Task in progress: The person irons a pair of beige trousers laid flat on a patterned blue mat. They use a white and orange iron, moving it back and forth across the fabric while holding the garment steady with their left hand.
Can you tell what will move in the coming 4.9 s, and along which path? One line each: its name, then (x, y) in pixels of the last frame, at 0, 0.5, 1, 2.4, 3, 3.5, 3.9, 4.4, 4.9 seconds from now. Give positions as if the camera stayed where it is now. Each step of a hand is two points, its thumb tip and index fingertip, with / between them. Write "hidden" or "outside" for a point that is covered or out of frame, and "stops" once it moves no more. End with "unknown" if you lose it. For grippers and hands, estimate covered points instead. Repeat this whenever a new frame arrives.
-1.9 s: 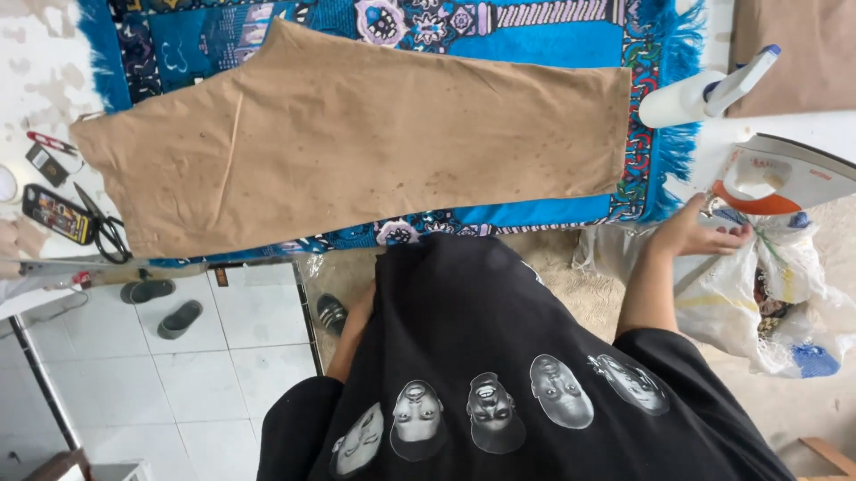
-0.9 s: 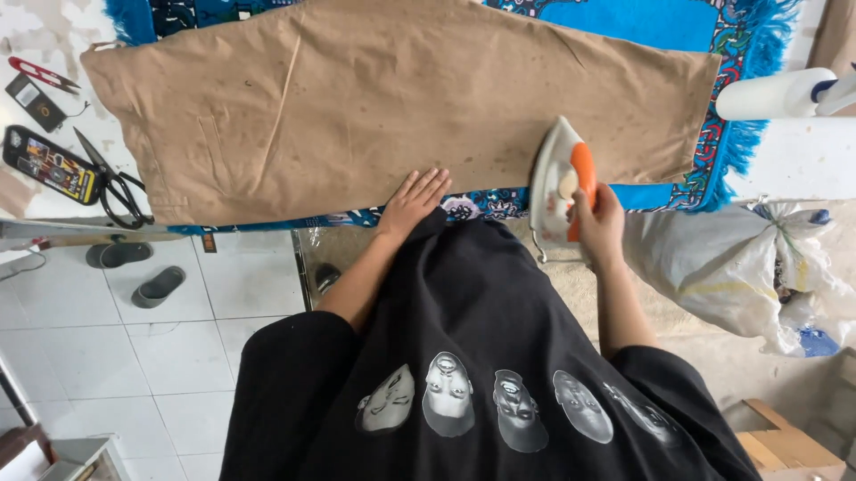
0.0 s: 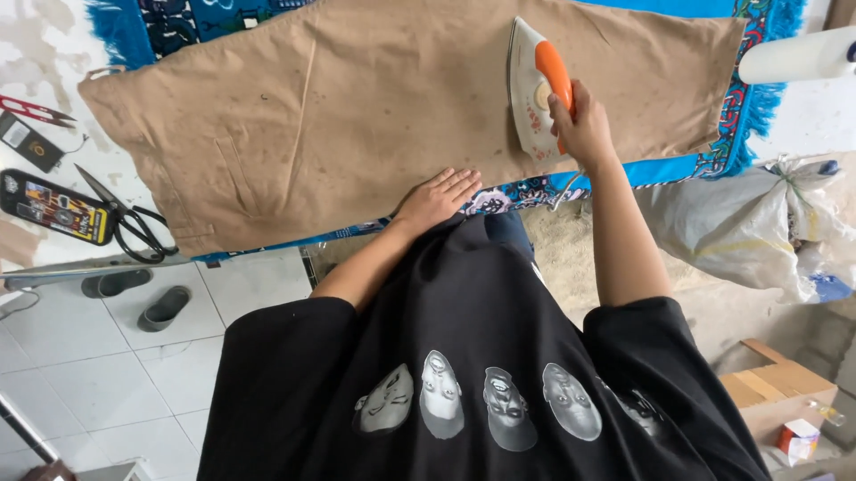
white and orange iron: (539, 91) (555, 154) (539, 51) (542, 116) (545, 117) (546, 118) (547, 150) (546, 123) (548, 114)
left hand: (460, 197)/(480, 181) (486, 188)/(485, 178) (495, 176)/(492, 136) (490, 174)/(487, 134) (493, 173)/(490, 133) (504, 160)/(493, 121) (505, 161)/(500, 122) (506, 164)/(501, 126) (507, 176)/(514, 139)
right hand: (555, 97)/(555, 96) (563, 165)/(570, 156) (533, 23)/(542, 27) (548, 115)/(562, 113) (550, 125)/(563, 119) (548, 127)/(555, 118) (552, 159)/(564, 154) (549, 132)/(562, 131) (549, 128)/(563, 121)

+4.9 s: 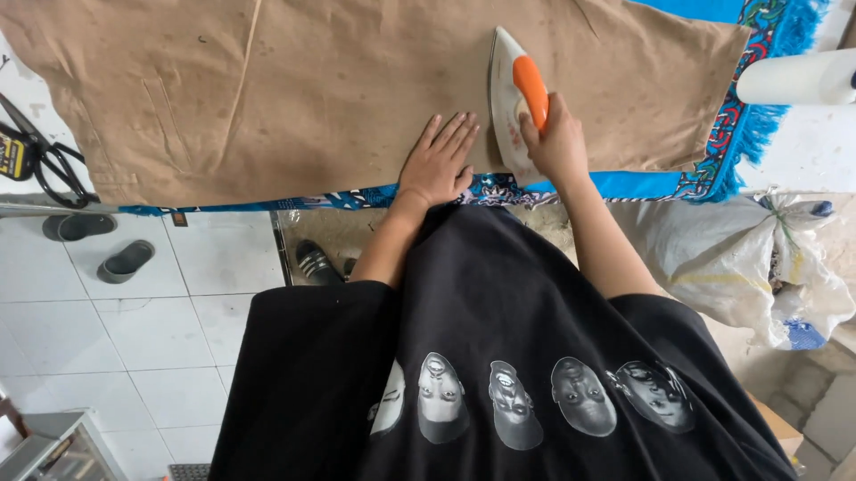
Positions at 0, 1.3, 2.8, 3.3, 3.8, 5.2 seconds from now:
white and orange iron: (518, 102) (508, 29) (577, 160) (576, 34) (604, 157) (669, 151)
left hand: (473, 168)/(483, 126) (467, 156)/(469, 114) stops
right hand: (520, 118)/(538, 114) (512, 4)/(526, 12) (582, 176)/(599, 168) (581, 24)/(596, 19) (616, 165)/(628, 168) (672, 164)/(685, 157)

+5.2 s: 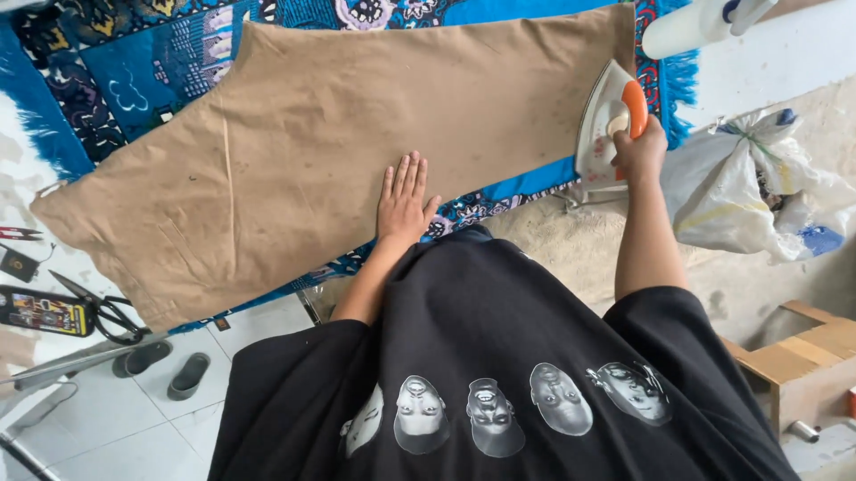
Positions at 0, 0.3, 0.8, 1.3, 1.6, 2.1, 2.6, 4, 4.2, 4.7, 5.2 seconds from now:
white and orange iron: (611, 123) (577, 137) (515, 153) (621, 151) (632, 133) (614, 147) (599, 156) (592, 121) (574, 141) (570, 151) (573, 60)
left hand: (439, 198)/(424, 160) (429, 216)/(420, 176) (425, 221)/(419, 182) (425, 221)/(418, 181) (426, 221)/(417, 181) (425, 222)/(416, 183) (423, 223)/(417, 185) (464, 181)/(444, 143) (463, 183)/(444, 145) (460, 183)/(443, 147) (454, 190)/(425, 156)
right hand: (618, 133)/(627, 123) (585, 148)/(593, 133) (521, 170)/(533, 155) (632, 155)/(644, 143) (642, 144)/(653, 127) (629, 156)/(635, 134) (613, 171)/(616, 148) (607, 137)/(612, 113) (595, 155)/(591, 135) (598, 164)/(587, 148) (586, 70)/(590, 47)

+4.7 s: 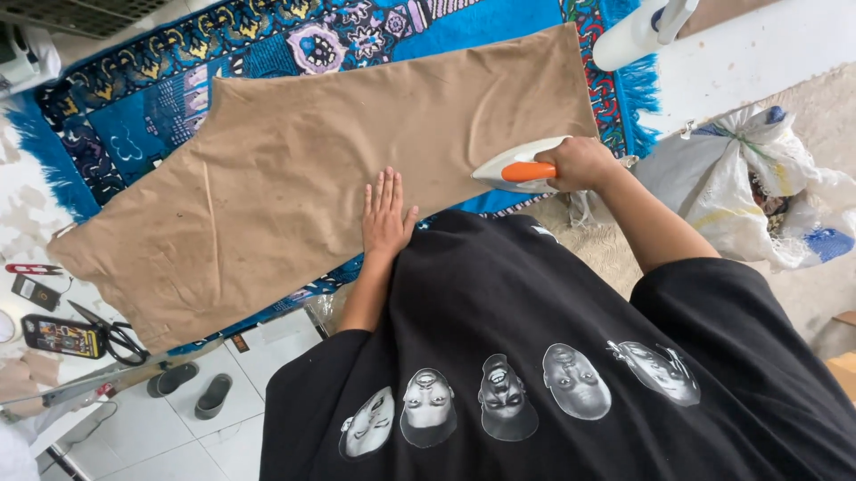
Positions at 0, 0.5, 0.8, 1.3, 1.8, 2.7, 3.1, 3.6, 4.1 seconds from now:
white and orange iron: (524, 168) (515, 82) (519, 105) (545, 91) (548, 96) (554, 93) (558, 83) (555, 77) (508, 87)
left hand: (417, 206)/(398, 173) (412, 213)/(382, 182) (409, 216)/(382, 185) (408, 219)/(389, 189) (412, 155)/(400, 143) (550, 50)/(554, 45) (564, 3)/(560, 16) (454, 96)/(439, 66) (424, 116)/(402, 90)
right hand: (552, 180)/(542, 164) (527, 91)/(531, 69) (527, 114)/(535, 94) (548, 99)/(566, 83) (554, 92)/(563, 94) (543, 106)/(556, 101) (545, 87)/(559, 86) (549, 79)/(568, 79) (504, 111)/(509, 87)

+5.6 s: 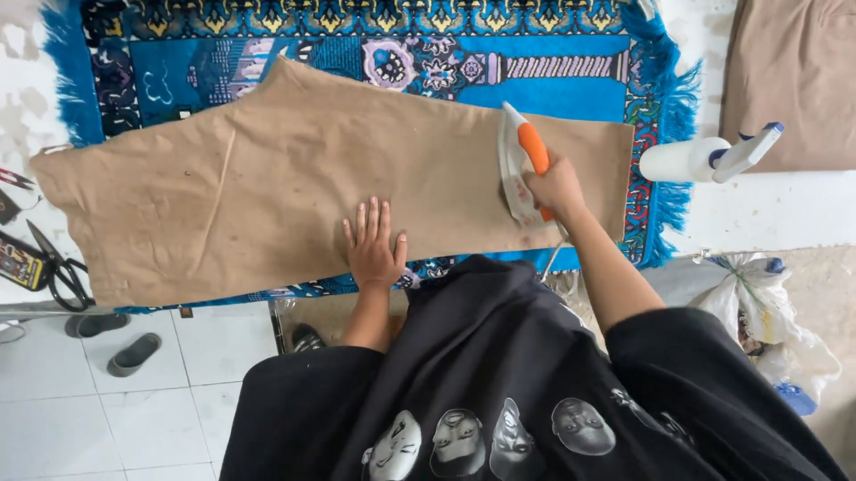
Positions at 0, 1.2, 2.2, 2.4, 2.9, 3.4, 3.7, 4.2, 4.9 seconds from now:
white and orange iron: (523, 162) (527, 140) (576, 205) (579, 183) (542, 190) (558, 151) (557, 185) (591, 228) (620, 221)
right hand: (528, 176)/(529, 163) (535, 154)/(535, 144) (584, 215)/(588, 206) (584, 191)/(587, 183) (551, 200)/(552, 192) (565, 159)/(566, 159) (557, 202)/(568, 192) (595, 234)/(601, 224) (624, 232)/(634, 222)

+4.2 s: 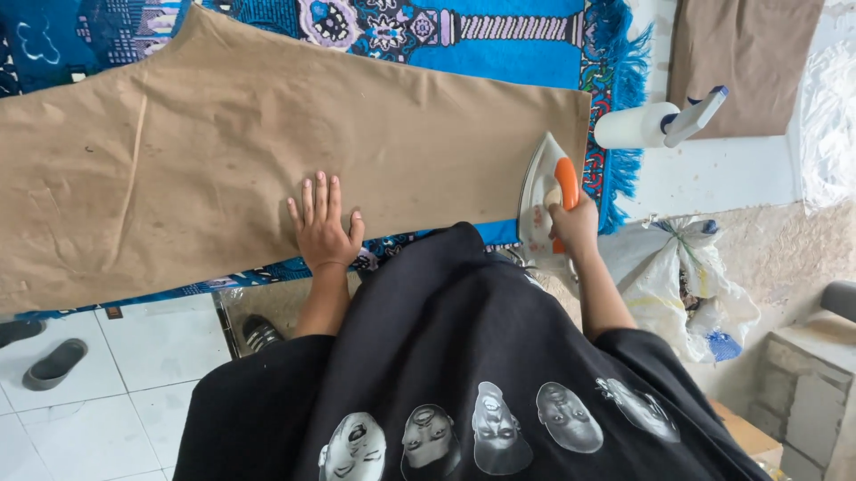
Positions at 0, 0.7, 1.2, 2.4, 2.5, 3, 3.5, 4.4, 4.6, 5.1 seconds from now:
white and orange iron: (550, 198) (577, 190) (577, 168) (571, 197) (569, 202) (569, 138) (569, 150) (559, 141) (543, 152) (441, 135)
right hand: (554, 204)/(559, 194) (581, 201)/(589, 191) (584, 174)/(589, 169) (578, 203)/(582, 198) (574, 214)/(578, 209) (579, 145)/(580, 143) (576, 159)/(579, 152) (562, 155)/(567, 146) (545, 166)/(546, 165) (449, 153)/(456, 138)

